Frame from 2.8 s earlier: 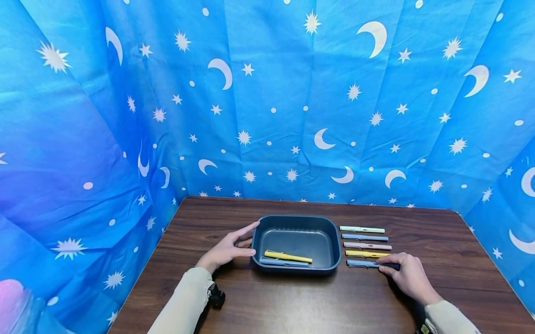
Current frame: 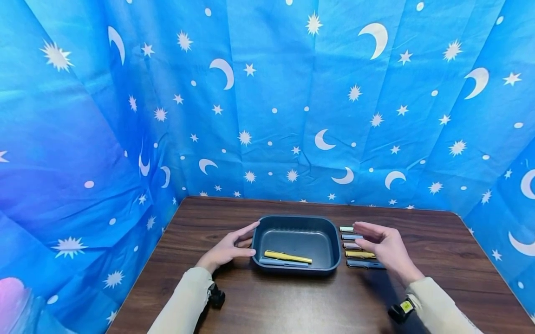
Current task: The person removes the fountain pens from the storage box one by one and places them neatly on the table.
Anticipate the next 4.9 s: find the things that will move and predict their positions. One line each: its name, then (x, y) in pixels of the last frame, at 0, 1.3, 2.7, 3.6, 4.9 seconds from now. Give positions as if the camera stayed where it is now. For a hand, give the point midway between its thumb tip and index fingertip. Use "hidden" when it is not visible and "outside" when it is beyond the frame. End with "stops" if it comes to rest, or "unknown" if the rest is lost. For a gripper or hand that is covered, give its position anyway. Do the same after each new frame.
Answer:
yellow fountain pen: (288, 257) (288, 257) (290, 256) (292, 252) (301, 240)
right hand: (340, 230) (285, 235) (286, 250) (286, 248) (294, 238)

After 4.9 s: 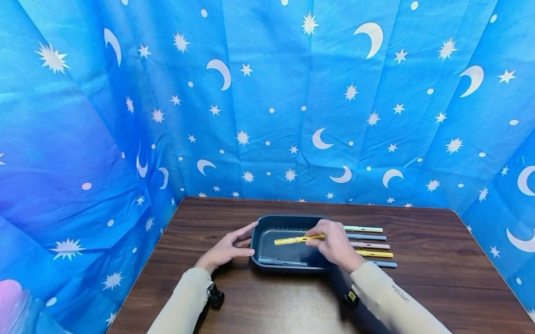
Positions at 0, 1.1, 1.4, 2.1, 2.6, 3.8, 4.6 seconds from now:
yellow fountain pen: (299, 239) (333, 238) (341, 239) (361, 247) (369, 254) (372, 271) (373, 273)
right hand: (292, 237) (325, 236) (332, 238) (353, 246) (361, 253) (365, 269) (366, 272)

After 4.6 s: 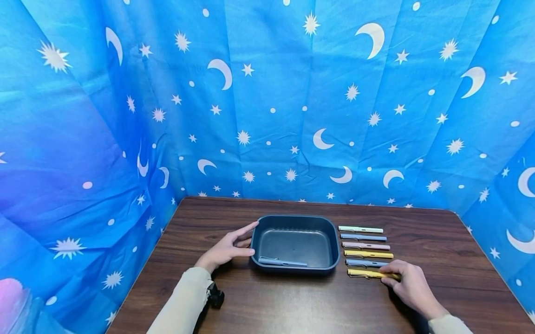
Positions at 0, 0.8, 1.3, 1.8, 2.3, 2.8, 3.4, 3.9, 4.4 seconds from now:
right hand: (366, 273) (365, 273) (366, 273) (367, 269) (365, 250) (343, 235) (308, 231) (286, 239) (281, 252)

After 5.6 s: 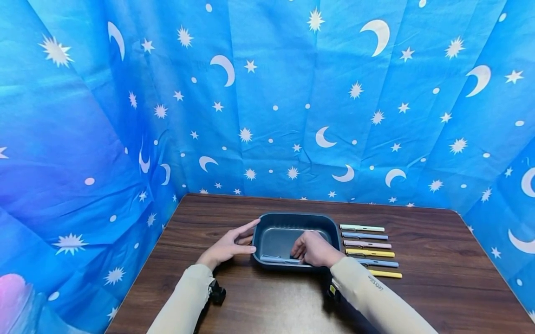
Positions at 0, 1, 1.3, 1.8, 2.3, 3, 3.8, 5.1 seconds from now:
blue-gray fountain pen: (284, 260) (286, 257) (287, 255) (287, 252) (289, 250) (296, 241) (310, 242) (354, 244)
right hand: (287, 254) (287, 253) (286, 253) (285, 253) (285, 250) (291, 241) (306, 241) (350, 244)

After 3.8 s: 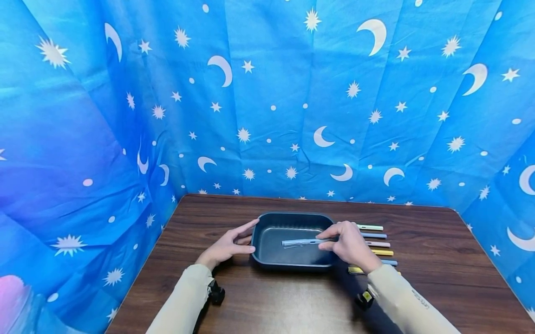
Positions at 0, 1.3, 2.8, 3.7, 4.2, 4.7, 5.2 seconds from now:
blue-gray fountain pen: (308, 241) (354, 242) (376, 275) (378, 281) stops
right hand: (305, 240) (349, 243) (371, 274) (372, 280) (372, 282) (372, 282) (373, 277)

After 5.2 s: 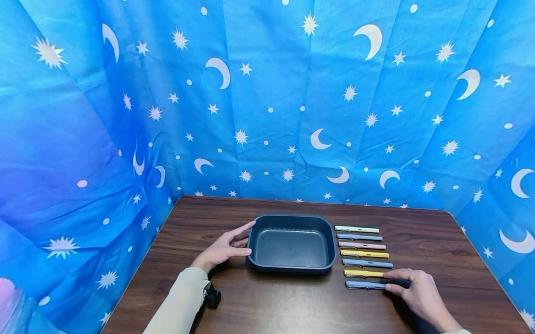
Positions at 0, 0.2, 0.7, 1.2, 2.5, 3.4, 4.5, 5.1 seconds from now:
right hand: (369, 279) (367, 276) (362, 272) (345, 250) (283, 244) (284, 256) (283, 254) (280, 252)

